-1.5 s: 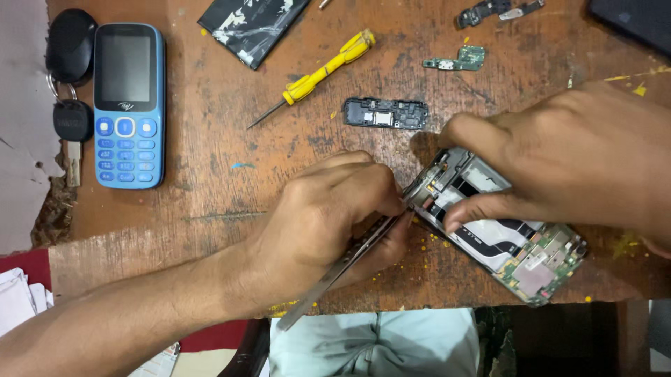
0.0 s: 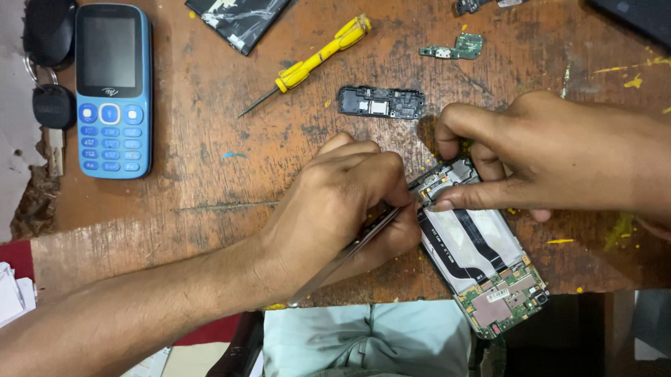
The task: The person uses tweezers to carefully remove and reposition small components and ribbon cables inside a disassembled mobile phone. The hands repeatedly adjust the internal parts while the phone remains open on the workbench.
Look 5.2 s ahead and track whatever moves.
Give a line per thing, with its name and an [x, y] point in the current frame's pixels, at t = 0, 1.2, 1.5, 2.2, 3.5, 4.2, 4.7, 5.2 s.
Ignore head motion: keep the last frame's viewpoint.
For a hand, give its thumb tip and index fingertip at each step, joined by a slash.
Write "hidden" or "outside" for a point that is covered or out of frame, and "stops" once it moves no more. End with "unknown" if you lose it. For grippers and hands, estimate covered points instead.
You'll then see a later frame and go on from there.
right hand: [445, 209]/[450, 157] [445, 206]/[445, 152] [452, 203]/[446, 150] [443, 206]/[438, 151] [448, 202]/[444, 156] [440, 202]/[428, 144] [444, 203]/[445, 155] [445, 203]/[441, 154]

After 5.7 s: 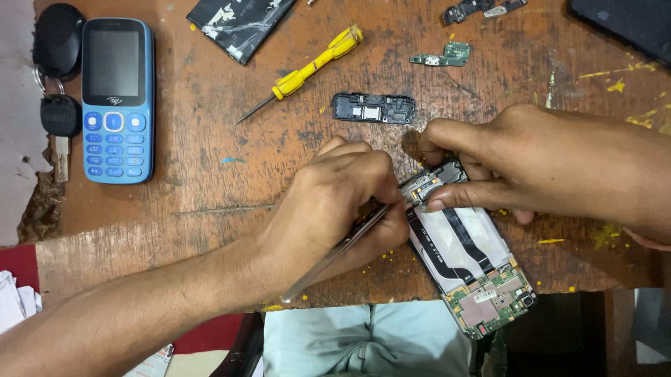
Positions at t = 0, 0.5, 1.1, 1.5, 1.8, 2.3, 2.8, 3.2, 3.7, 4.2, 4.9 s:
metal tweezers: [343, 247] [342, 245] [342, 245] [342, 245] [340, 246] [339, 241] [342, 241] [342, 243] [347, 240] [332, 233] [311, 204]
opened smartphone with exposed circuit board: [468, 247] [466, 246] [467, 246] [468, 246] [468, 247] [468, 249] [469, 249] [469, 250] [473, 263] [488, 274] [468, 252]
left hand: [400, 219]/[386, 204] [401, 216]/[386, 203] [394, 220]/[382, 204] [394, 227]/[383, 209] [395, 226]/[381, 209] [398, 222]/[380, 209] [398, 220]/[387, 206] [399, 224]/[383, 209] [398, 222]/[387, 208] [400, 220]/[375, 213] [383, 201]/[356, 198]
right hand: [439, 207]/[435, 161] [434, 208]/[435, 161] [434, 207]/[432, 159] [436, 206]/[430, 157] [441, 204]/[436, 162] [439, 206]/[433, 158] [435, 209]/[424, 149] [441, 215]/[424, 152] [450, 189]/[428, 173] [459, 194]/[428, 179] [457, 167]/[453, 155]

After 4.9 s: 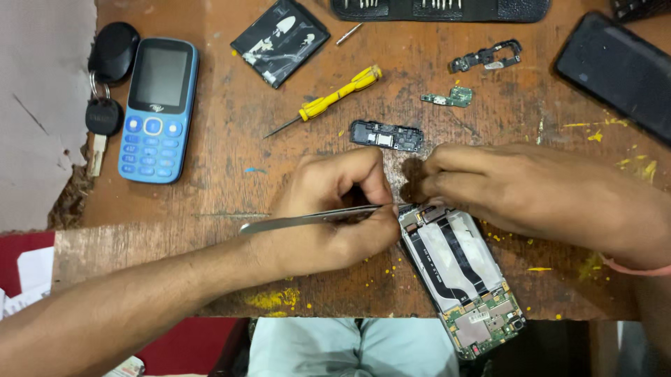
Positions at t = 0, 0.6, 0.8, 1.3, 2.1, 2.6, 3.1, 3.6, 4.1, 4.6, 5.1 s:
metal tweezers: [327, 215] [330, 213] [328, 212] [329, 212] [317, 209] [319, 209] [351, 241] [291, 204] [310, 250] [360, 309] [315, 215]
opened smartphone with exposed circuit board: [459, 276] [459, 278] [462, 281] [468, 277] [458, 264] [461, 268] [467, 263] [463, 264] [463, 264] [436, 234] [418, 204]
left hand: [389, 218]/[367, 213] [391, 216]/[371, 211] [388, 216]/[370, 213] [390, 217]/[373, 212] [384, 213]/[365, 207] [388, 214]/[369, 208] [394, 238]/[379, 225] [371, 164]/[351, 161] [383, 301]/[291, 241] [383, 301]/[391, 273] [397, 213]/[329, 186]
right hand: [452, 201]/[449, 191] [449, 225]/[431, 204] [456, 224]/[435, 203] [457, 209]/[447, 191] [478, 121]/[463, 115] [445, 206]/[435, 180] [453, 204]/[429, 177] [465, 161]/[434, 147] [488, 201]/[452, 187] [475, 364]/[453, 297] [510, 275]/[485, 173]

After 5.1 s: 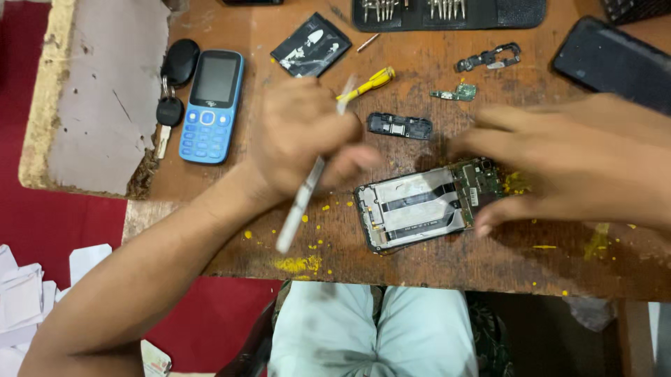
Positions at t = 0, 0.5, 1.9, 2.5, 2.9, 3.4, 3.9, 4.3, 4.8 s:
metal tweezers: [318, 168] [349, 175] [349, 216] [353, 175] [299, 129] [325, 158] [369, 212] [370, 194] [343, 144]
opened smartphone with exposed circuit board: [428, 204] [433, 207] [524, 110] [486, 189] [463, 212] [438, 209] [433, 209] [428, 195] [419, 193]
left hand: [379, 161]/[330, 148] [390, 225]/[380, 147] [420, 231]/[414, 223] [391, 167]/[394, 148] [341, 87]/[353, 91] [382, 143]/[382, 133] [389, 266]/[407, 183] [390, 228]/[411, 162] [371, 123]/[379, 80]
right hand: [496, 237]/[472, 154] [471, 227]/[482, 168] [554, 157]/[530, 129] [515, 197]/[487, 183] [491, 221]/[487, 210] [484, 213]/[452, 180] [506, 238]/[445, 175] [487, 214]/[448, 159] [497, 213]/[455, 149]

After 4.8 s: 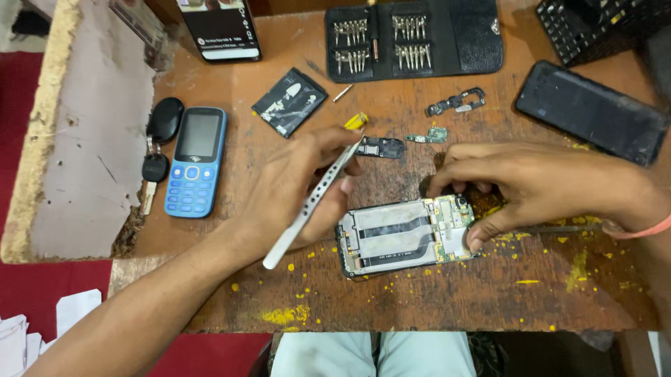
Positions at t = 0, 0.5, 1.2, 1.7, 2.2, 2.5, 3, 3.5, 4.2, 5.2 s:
metal tweezers: [316, 199] [333, 195] [332, 208] [326, 211] [314, 195] [301, 205] [347, 233] [348, 246] [301, 221] [318, 234]
opened smartphone with exposed circuit board: [407, 236] [407, 237] [406, 237] [407, 239] [407, 240] [406, 249] [409, 250] [408, 253] [429, 237] [432, 235]
left hand: [339, 180]/[344, 143] [359, 192]/[359, 173] [367, 205]/[362, 192] [361, 204]/[361, 193] [342, 190]/[349, 161] [346, 208]/[346, 199] [378, 232]/[376, 218] [378, 239]/[378, 223] [335, 235]/[327, 224] [350, 244]/[345, 227]
right hand: [472, 254]/[427, 194] [455, 247]/[417, 194] [444, 247]/[429, 201] [443, 241]/[423, 202] [465, 289]/[425, 203] [476, 269]/[452, 194] [469, 270]/[430, 196] [466, 274]/[427, 196] [451, 278]/[406, 203] [447, 281]/[396, 208]

